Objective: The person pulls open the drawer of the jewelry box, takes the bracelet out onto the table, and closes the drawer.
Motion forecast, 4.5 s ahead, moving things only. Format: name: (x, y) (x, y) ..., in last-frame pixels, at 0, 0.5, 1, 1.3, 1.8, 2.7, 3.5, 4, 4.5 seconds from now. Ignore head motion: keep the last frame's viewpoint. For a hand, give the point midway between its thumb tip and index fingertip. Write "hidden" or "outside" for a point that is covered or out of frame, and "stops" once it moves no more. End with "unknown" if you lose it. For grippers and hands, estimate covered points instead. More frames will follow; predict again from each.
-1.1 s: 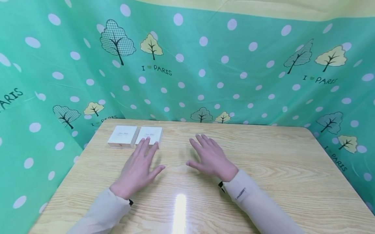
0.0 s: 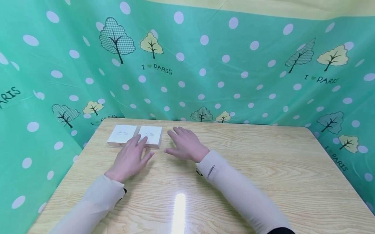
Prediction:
right hand: (164, 141) (158, 140) (151, 137) (151, 138) (151, 140) (151, 140) (154, 141) (155, 141) (157, 142)

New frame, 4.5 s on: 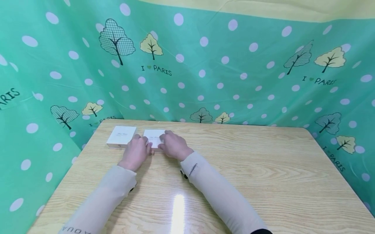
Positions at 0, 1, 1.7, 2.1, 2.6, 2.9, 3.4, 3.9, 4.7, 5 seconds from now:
white jewelry box: (154, 140) (156, 141) (159, 141) (160, 142) (162, 142) (163, 143) (165, 143) (168, 143) stops
left hand: (146, 144) (149, 144) (151, 145) (152, 145) (154, 146) (155, 147) (157, 146) stops

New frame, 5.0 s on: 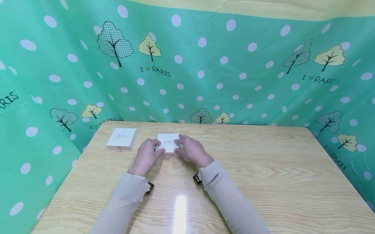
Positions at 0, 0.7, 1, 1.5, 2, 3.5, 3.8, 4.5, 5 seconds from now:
left hand: (159, 148) (159, 147) (160, 146) (162, 146) (159, 136) unknown

